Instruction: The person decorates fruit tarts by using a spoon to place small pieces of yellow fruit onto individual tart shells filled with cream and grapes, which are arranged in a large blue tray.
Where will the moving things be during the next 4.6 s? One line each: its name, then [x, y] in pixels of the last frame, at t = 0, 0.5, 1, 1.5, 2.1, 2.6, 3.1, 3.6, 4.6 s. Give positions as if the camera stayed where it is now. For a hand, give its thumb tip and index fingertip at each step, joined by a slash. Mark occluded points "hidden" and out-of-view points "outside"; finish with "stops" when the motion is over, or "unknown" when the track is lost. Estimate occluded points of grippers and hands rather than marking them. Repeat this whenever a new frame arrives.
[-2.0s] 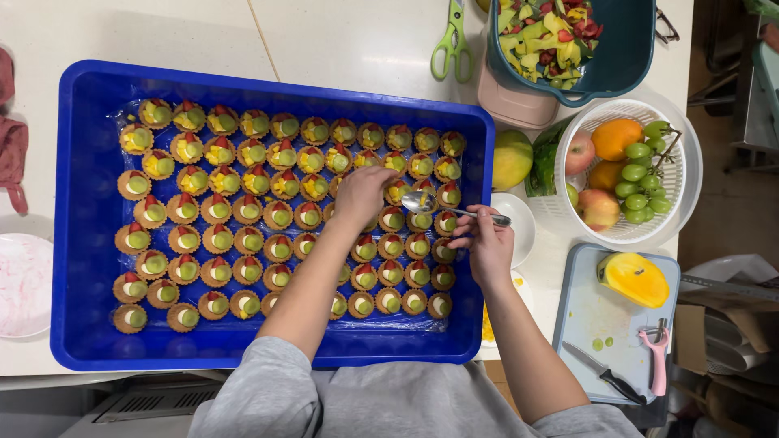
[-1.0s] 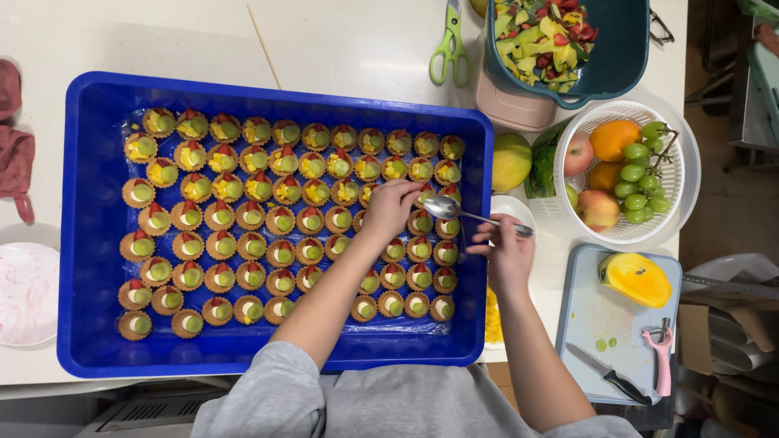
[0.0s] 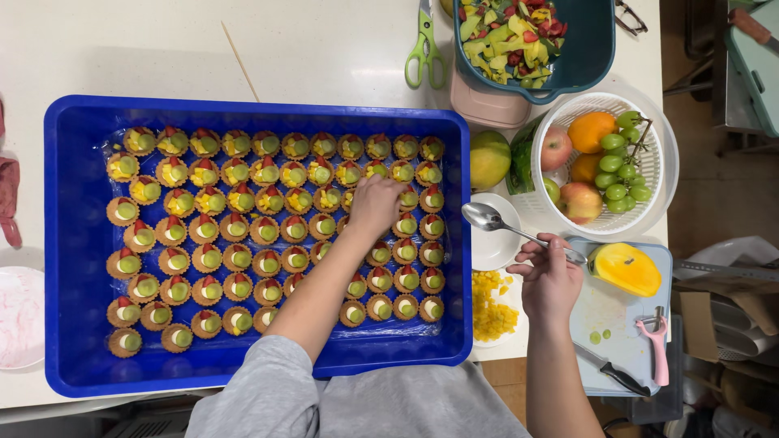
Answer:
metal spoon: [520, 234] [523, 235] [564, 258] [525, 285] [541, 267] [487, 240] [463, 211] [467, 214] [471, 218]
spoonful of diced mango: hidden hidden hidden hidden [489, 273] [435, 242] [423, 197] [432, 199] [433, 203]
left hand: [399, 198]/[407, 185] [405, 197]/[413, 189] [384, 210]/[390, 197] [410, 279]/[412, 268] [474, 305]/[474, 283] [442, 259]/[438, 240] [406, 199]/[406, 188] [406, 199]/[407, 195] [413, 199]/[410, 193]
right hand: [559, 241]/[539, 238] [562, 243]/[542, 239] [605, 268]/[584, 264] [545, 277]/[531, 278] [577, 255]/[561, 262] [522, 230]/[504, 235] [491, 213]/[478, 211] [496, 216]/[481, 214] [500, 220]/[486, 219]

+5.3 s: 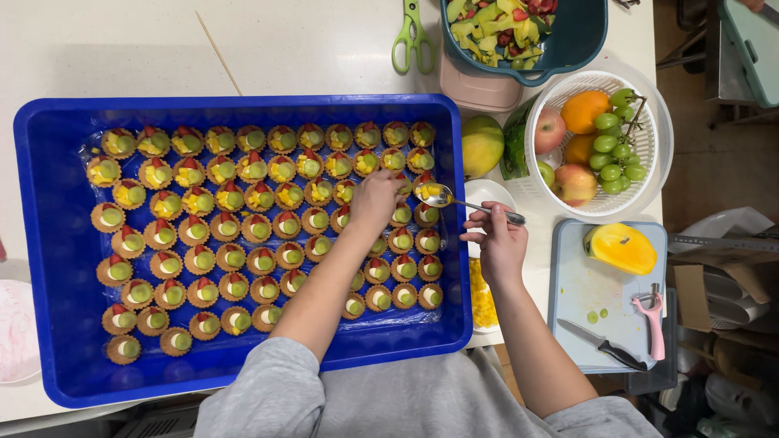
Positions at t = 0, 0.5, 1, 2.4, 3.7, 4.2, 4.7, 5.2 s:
left hand: [403, 197]/[403, 185] [382, 195]/[392, 184] [408, 189]/[406, 174] [395, 190]/[394, 180] [393, 183]/[399, 173] [439, 205]/[438, 189] [425, 198]/[427, 183] [413, 193]/[417, 181]

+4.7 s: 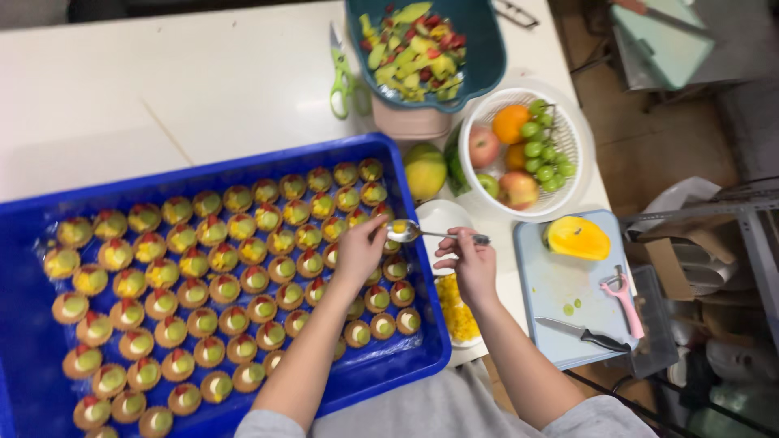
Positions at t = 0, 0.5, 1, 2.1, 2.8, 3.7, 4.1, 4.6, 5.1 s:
metal spoon: [438, 235] [437, 237] [440, 235] [456, 229] [457, 230] [457, 231] [457, 231] [449, 233] [466, 230]
spoonful of diced mango: [399, 227] [400, 230] [402, 229] [415, 223] [415, 223] [415, 223] [414, 222] [397, 221] hidden
left hand: [387, 227]/[387, 213] [375, 225]/[377, 212] [369, 230]/[373, 219] [381, 218]/[383, 207] [377, 218]/[379, 199] [365, 222]/[374, 204] [379, 218]/[380, 204] [402, 226]/[399, 213] [381, 218]/[377, 216]
right hand: [463, 231]/[449, 232] [465, 234]/[451, 234] [470, 232]/[455, 233] [488, 225]/[472, 227] [488, 226]/[473, 228] [488, 227]/[473, 228] [488, 226]/[472, 229] [475, 229]/[461, 230] [498, 228]/[483, 228]

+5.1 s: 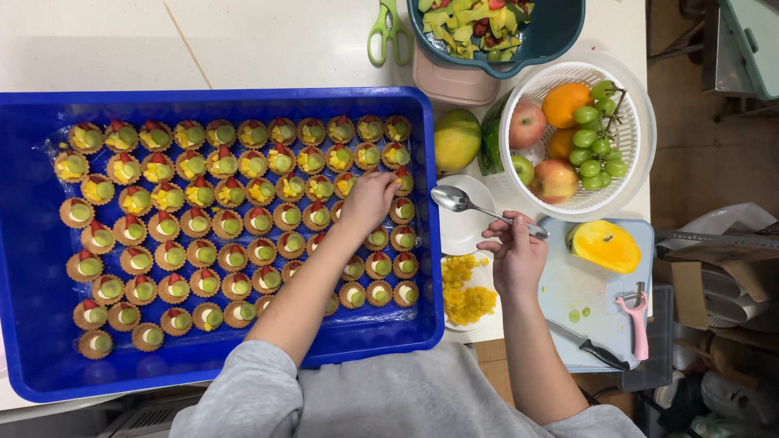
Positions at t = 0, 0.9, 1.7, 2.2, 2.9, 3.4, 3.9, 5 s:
left hand: [400, 183]/[396, 180] [391, 188]/[389, 184] [394, 180]/[393, 182] [400, 193]/[396, 179] [410, 195]/[402, 172] [387, 186]/[400, 173] [387, 201]/[399, 191] [373, 191]/[383, 161]

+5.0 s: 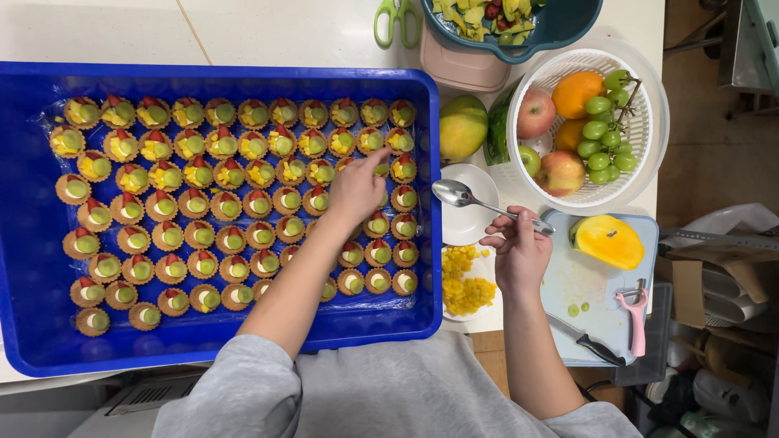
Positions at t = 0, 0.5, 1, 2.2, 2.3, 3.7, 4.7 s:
metal spoon: [491, 208] [538, 232] [518, 257] [492, 267] [498, 263] [517, 258] [520, 252]
left hand: [375, 177]/[387, 147] [341, 214]/[338, 196] [377, 254]/[372, 240] [403, 272]/[400, 257] [405, 270]/[401, 255] [430, 226]/[420, 209] [430, 228]/[419, 208]
right hand: [526, 214]/[509, 210] [576, 238]/[555, 235] [540, 247]/[525, 248] [494, 276]/[494, 272] [502, 269]/[501, 266] [537, 255]/[525, 254] [541, 248]/[528, 247]

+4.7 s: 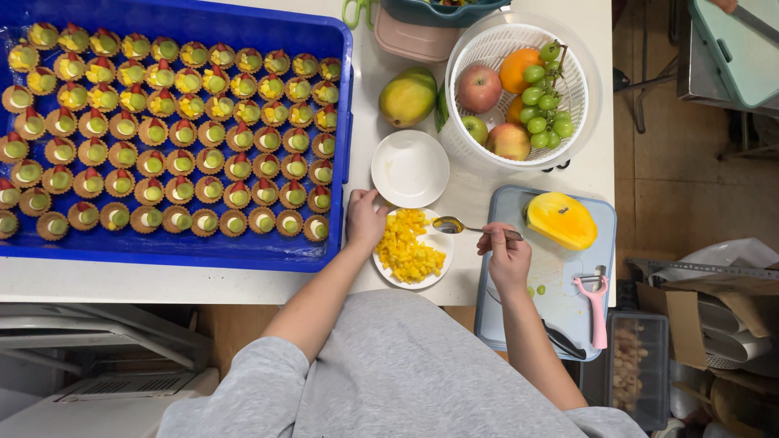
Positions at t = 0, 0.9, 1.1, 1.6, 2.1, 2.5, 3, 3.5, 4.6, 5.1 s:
metal spoon: [476, 230] [474, 237] [475, 242] [475, 246] [479, 249] [477, 243] [477, 242] [416, 209] [478, 238] [462, 237]
left hand: [390, 203]/[380, 184] [379, 198]/[375, 191] [378, 203]/[378, 198] [377, 207]/[372, 195] [381, 203]/[371, 188] [383, 221]/[383, 215] [373, 227]/[369, 201] [365, 205]/[351, 180] [397, 248]/[393, 225] [403, 245]/[406, 228]
right hand: [496, 225]/[485, 227] [492, 230]/[480, 232] [492, 233]/[481, 236] [494, 237]/[481, 239] [499, 244]/[488, 245] [503, 238]/[489, 239] [502, 235]/[488, 237] [427, 197]/[419, 199] [498, 227]/[486, 231] [485, 218]/[469, 225]

